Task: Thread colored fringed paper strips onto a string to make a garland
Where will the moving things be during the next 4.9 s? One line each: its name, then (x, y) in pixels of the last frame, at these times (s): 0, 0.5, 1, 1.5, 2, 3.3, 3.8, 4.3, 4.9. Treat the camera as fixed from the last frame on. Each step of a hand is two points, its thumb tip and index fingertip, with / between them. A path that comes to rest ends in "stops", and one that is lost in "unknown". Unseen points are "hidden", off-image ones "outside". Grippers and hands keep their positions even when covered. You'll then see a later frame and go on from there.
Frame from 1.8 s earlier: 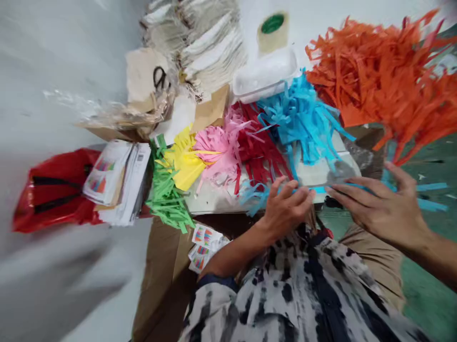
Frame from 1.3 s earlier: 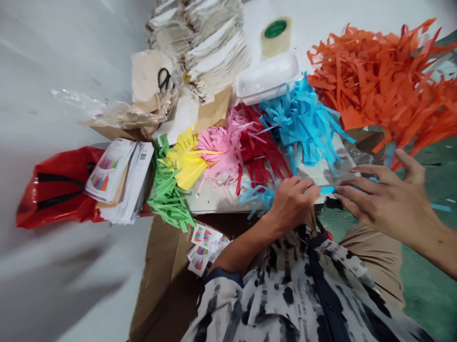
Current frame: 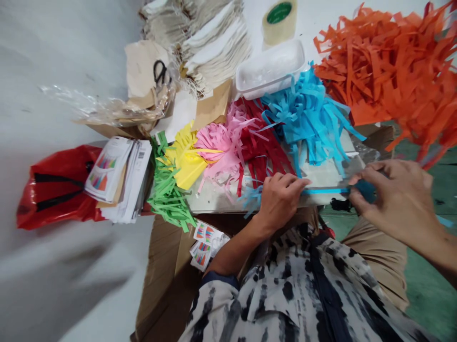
light blue fringed paper tassel: (326, 191) (321, 205) (330, 218) (319, 243) (300, 231) (264, 204) (266, 216) (291, 218) (297, 233)
left hand: (305, 189)/(309, 184) (317, 218)/(316, 205) (325, 233)/(326, 217) (334, 256)/(323, 234) (313, 221)/(307, 215) (263, 173)/(267, 170) (269, 184)/(270, 179) (309, 221)/(303, 210) (329, 234)/(324, 229)
right hand: (348, 189)/(350, 182) (342, 204)/(325, 202) (355, 218)/(326, 217) (338, 224)/(322, 220) (312, 214)/(307, 198) (265, 81)/(281, 82) (272, 96)/(273, 93) (311, 201)/(317, 197) (330, 225)/(332, 216)

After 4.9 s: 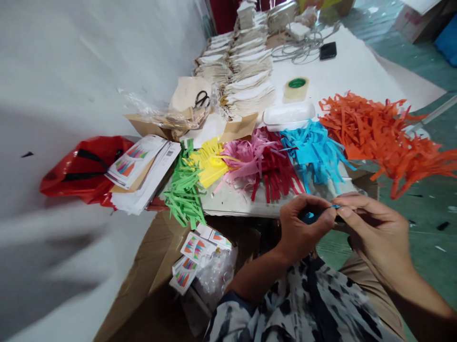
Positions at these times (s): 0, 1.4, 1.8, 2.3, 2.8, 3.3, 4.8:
light blue fringed paper tassel: (311, 216) (329, 220) (334, 225) (331, 217) (334, 218) (336, 217) (347, 220)
left hand: (337, 209)/(332, 210) (369, 226)/(358, 220) (366, 225)/(360, 221) (365, 218)/(357, 215) (368, 219)/(361, 216) (371, 220)/(361, 214) (380, 220)/(372, 220)
right hand: (336, 209)/(337, 204) (363, 221)/(368, 217) (363, 224)/(369, 219) unknown

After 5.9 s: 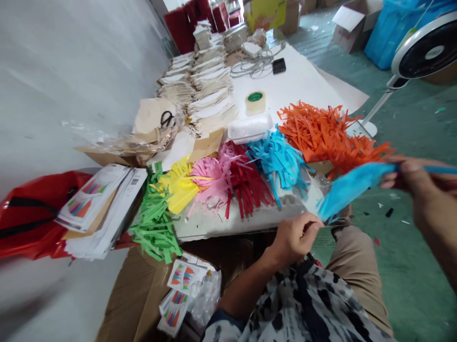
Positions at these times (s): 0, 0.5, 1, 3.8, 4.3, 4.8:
light blue fringed paper tassel: (357, 182) (340, 151) stops
light blue fringed paper sheet: hidden hidden hidden (331, 264) (290, 220) (302, 218)
left hand: (322, 228)/(322, 226) (300, 223)/(306, 226) (261, 187)/(264, 189) (288, 272)/(302, 261) (245, 227)/(243, 220) (298, 237)/(302, 219)
right hand: (397, 171)/(387, 167) (331, 184)/(331, 173) (276, 188)/(273, 190) (334, 235)/(324, 222) (302, 206)/(312, 207) (307, 207)/(308, 188)

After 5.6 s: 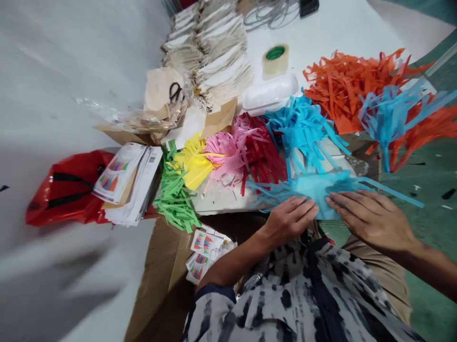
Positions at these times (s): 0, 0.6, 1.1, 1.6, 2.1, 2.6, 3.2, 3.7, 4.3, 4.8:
light blue fringed paper sheet: (321, 193) (322, 195) (318, 194) (318, 194) (326, 193) (333, 193) (316, 195) (326, 191) (329, 193) (328, 194)
left hand: (309, 218)/(318, 211) (316, 203)/(307, 202) (306, 192)/(299, 192) (305, 190)/(297, 189) (314, 199)/(321, 196) (327, 221)/(331, 202) (263, 198)/(262, 200) (342, 236)/(335, 206) (320, 220)/(329, 209) (314, 203)/(310, 200)
right hand: (344, 211)/(326, 203) (340, 199)/(338, 193) (332, 195)/(344, 197) (332, 190)/(345, 194) (335, 188)/(345, 189) unknown

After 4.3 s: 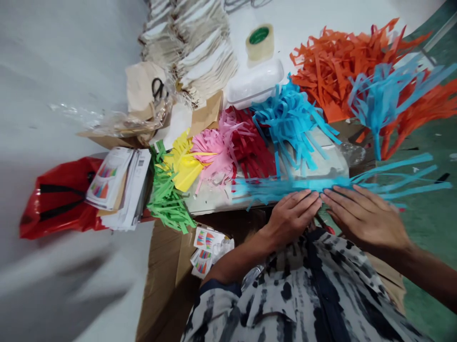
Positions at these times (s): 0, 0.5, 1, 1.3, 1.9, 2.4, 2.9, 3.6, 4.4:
left hand: (311, 214)/(320, 202) (304, 197)/(301, 194) (299, 186)/(292, 188) (301, 184)/(291, 187) (314, 196)/(321, 189) (270, 197)/(281, 192) (311, 207)/(313, 196) (307, 200)/(301, 199) (307, 196)/(309, 189)
right hand: (342, 215)/(327, 201) (339, 195)/(339, 192) (334, 184)/(342, 184) (331, 182)/(343, 184) (347, 207)/(331, 190) (340, 203)/(329, 191) (346, 202)/(341, 195) (346, 198)/(348, 193) (338, 198)/(340, 190)

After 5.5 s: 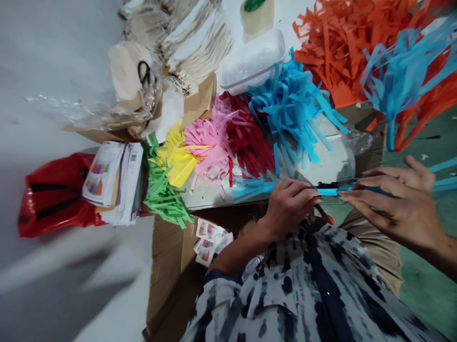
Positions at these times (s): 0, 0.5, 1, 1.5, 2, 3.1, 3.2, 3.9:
light blue fringed paper sheet: (327, 192) (324, 191) (323, 190) (319, 193) (322, 197) (317, 254) (319, 256) (295, 251)
left hand: (321, 201)/(317, 195) (314, 190)/(304, 190) (300, 187)/(298, 186) (307, 204)/(311, 195) (310, 205)/(318, 198) (358, 269)/(342, 238) (360, 271)/(345, 238) (341, 225)/(324, 209)
right hand: (348, 196)/(345, 194) (344, 192)/(348, 188) (345, 190)/(348, 185) (337, 202)/(326, 198) (347, 200)/(325, 203) (370, 218)/(347, 226) (365, 221)/(350, 226) (327, 219)/(320, 192)

